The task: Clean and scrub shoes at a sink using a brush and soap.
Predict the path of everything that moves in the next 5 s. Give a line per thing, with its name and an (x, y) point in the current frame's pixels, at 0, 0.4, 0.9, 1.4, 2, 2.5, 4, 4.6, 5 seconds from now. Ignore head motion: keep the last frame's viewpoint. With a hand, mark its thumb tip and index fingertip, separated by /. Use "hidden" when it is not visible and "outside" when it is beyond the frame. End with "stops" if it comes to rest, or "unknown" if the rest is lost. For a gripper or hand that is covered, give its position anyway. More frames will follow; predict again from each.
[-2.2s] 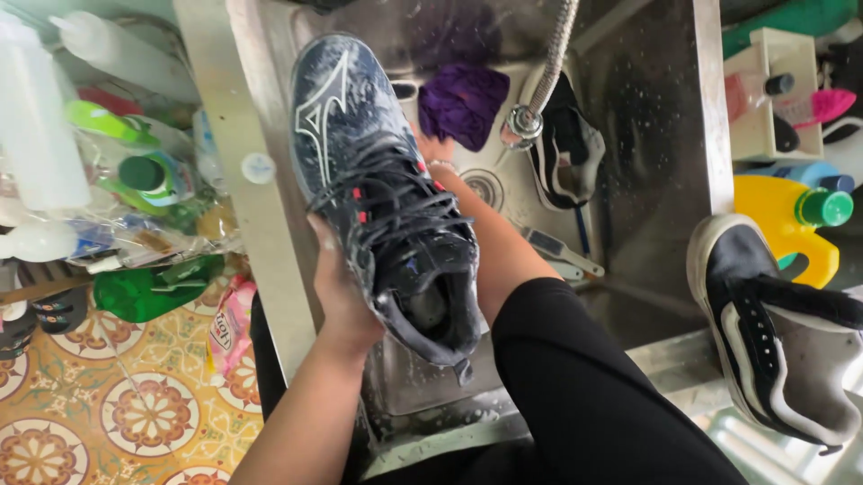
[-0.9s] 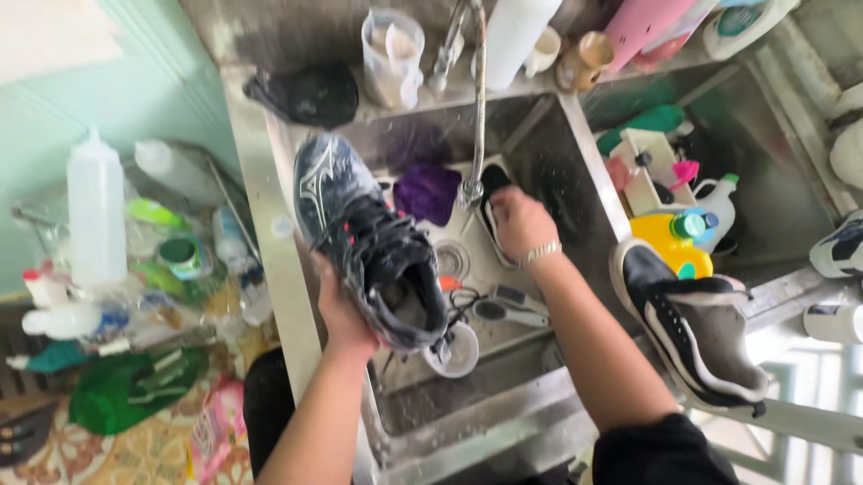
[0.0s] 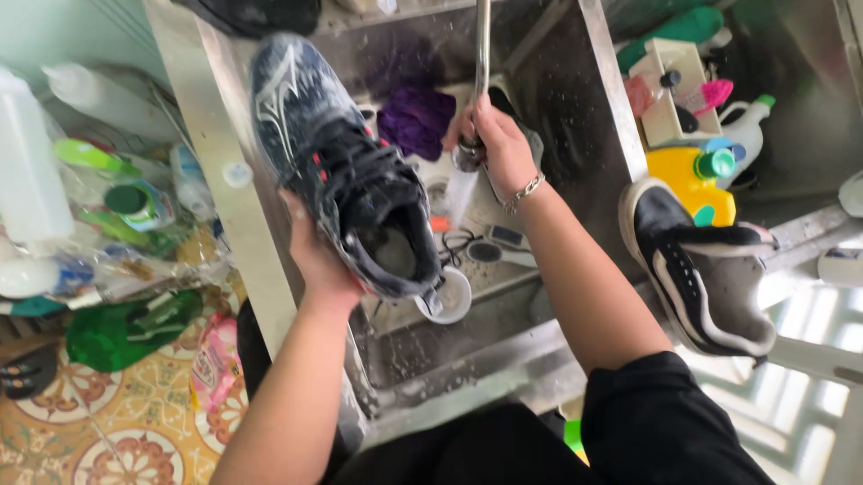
navy sneaker with white logo and red eyelets: (344, 172) (334, 173) (341, 176) (334, 176) (327, 181) (330, 179) (345, 153) (344, 145) (357, 146)
flexible chrome faucet hose with spray head: (469, 152) (473, 168) (470, 170) (471, 175) (431, 179) (469, 170) (457, 127) stops
left hand: (281, 189)/(340, 153) (268, 200)/(314, 154) (269, 193)/(320, 152) (264, 194)/(319, 151) (257, 195)/(300, 152) (257, 192)/(298, 149) (281, 173)/(338, 143) (286, 170)/(343, 142) (296, 164)/(355, 140)
right hand: (483, 100)/(469, 137) (475, 120)/(465, 141) (474, 123)/(460, 142) (472, 133)/(461, 149) (439, 134)/(428, 152) (478, 129)/(467, 147) unknown

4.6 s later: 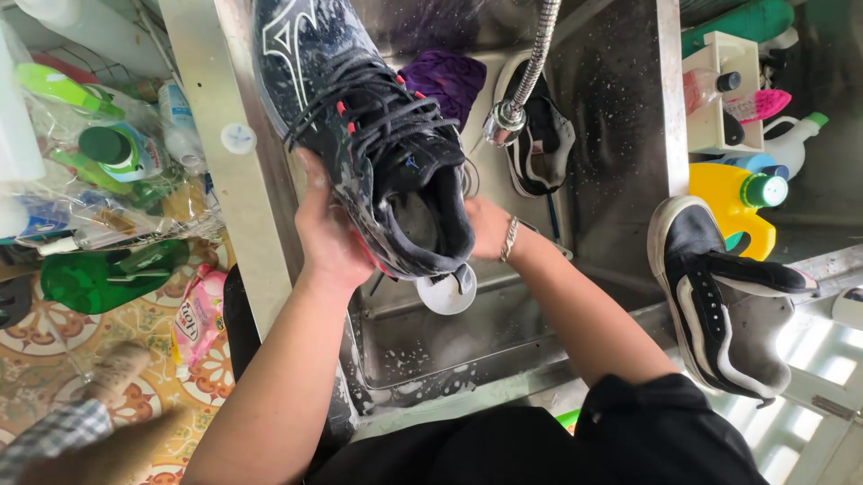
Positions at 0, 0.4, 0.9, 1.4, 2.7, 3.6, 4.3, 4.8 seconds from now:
navy sneaker with white logo and red eyelets: (371, 128) (387, 133) (398, 151) (446, 217) (483, 236) (488, 247) (488, 254) (495, 261)
black-handled scrub brush: hidden hidden (593, 320) (480, 355) (510, 368) (503, 364) (485, 387) (487, 375)
left hand: (299, 153)/(369, 122) (312, 148)/(384, 124) (323, 157)/(412, 136) (371, 211)/(469, 200) (422, 217)/(485, 225) (443, 223)/(489, 225) (438, 226)/(492, 228) (419, 230)/(503, 227)
right hand: (441, 251)/(436, 227) (455, 291)/(454, 281) (616, 391)/(618, 336) (476, 358)/(483, 359) (514, 365)/(514, 368) (517, 376)/(524, 391) (503, 405)/(508, 404) (519, 381)/(518, 378)

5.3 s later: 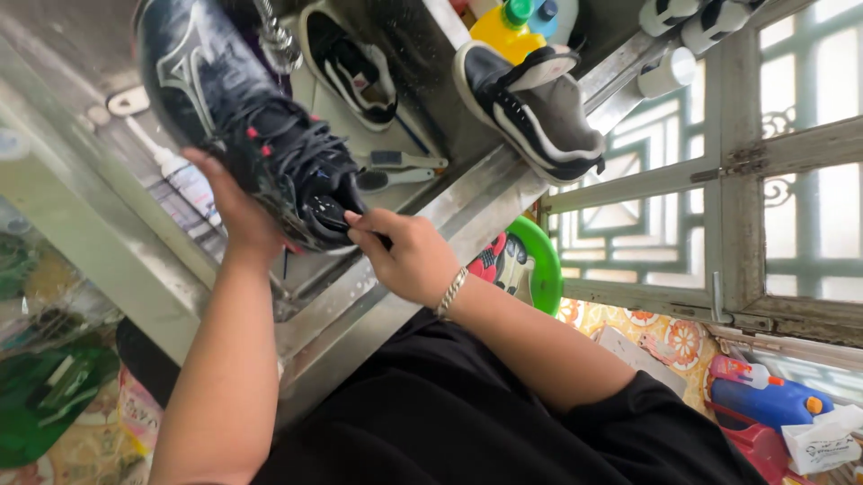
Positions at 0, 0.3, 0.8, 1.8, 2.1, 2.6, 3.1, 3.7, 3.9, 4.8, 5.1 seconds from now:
navy sneaker with white logo and red eyelets: (256, 132) (250, 133) (287, 144) (262, 152) (286, 153) (250, 148) (275, 145) (269, 145) (257, 139) (207, 138) (226, 139)
black-handled scrub brush: (344, 220) (336, 220) hidden hidden hidden (348, 216) (350, 213) (354, 209) (351, 228) (340, 168) (340, 168)
left hand: (201, 154)/(274, 116) (190, 156)/(262, 117) (229, 167)/(286, 134) (181, 165)/(266, 128) (218, 166)/(304, 136) (184, 155)/(271, 119) (209, 163)/(281, 132) (216, 165)/(254, 141) (211, 160)/(238, 135) (125, 160)/(211, 113) (146, 160)/(226, 124)
right hand: (348, 230)/(353, 225) (347, 231)/(346, 225) (348, 215)/(350, 217) (340, 229)/(341, 227) (344, 223)/(354, 221) (353, 221)/(360, 223) (345, 224)/(350, 228) (382, 220)/(370, 215) (366, 235)/(362, 228) (317, 25)/outside outside

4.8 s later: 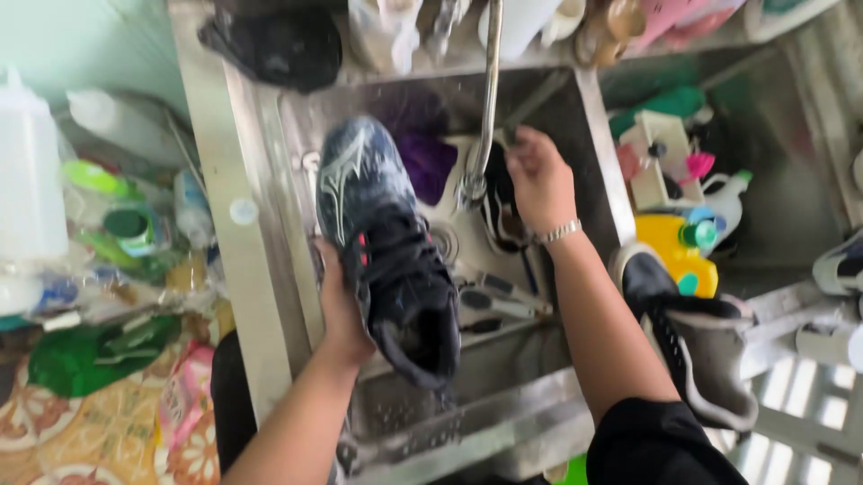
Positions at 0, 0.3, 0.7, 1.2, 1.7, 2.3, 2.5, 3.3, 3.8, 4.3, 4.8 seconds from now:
navy sneaker with white logo and red eyelets: (387, 249) (397, 245) (400, 247) (403, 241) (412, 227) (450, 199) stops
black-handled scrub brush: (472, 327) (472, 327) (472, 327) (472, 327) (472, 327) (467, 301) (471, 315) (385, 238) (381, 251) (377, 265) (377, 265)
metal tap handle: (445, 27) (452, 17) (445, 9) outside hidden hidden hidden hidden hidden hidden hidden
white shoelaces: hidden hidden hidden hidden hidden hidden hidden hidden (439, 322) (460, 294) (416, 252)
left hand: (313, 234)/(396, 218) (324, 232)/(397, 223) (335, 233)/(400, 228) (341, 220)/(399, 221) (375, 200)/(386, 207) (448, 319)/(440, 299) (450, 319)/(450, 315) (383, 233)/(382, 226) (411, 236)/(399, 212) (474, 317)/(468, 278) (411, 245)/(421, 227)
right hand: (510, 163)/(520, 133) (473, 57)/outside (465, 67)/outside (468, 124)/(476, 95) (447, 220)/(421, 231) (460, 212)/(461, 191) (480, 219)/(483, 205) (413, 329)/(405, 321) (456, 331)/(436, 313) (470, 331)/(459, 280) (461, 335)/(448, 306)

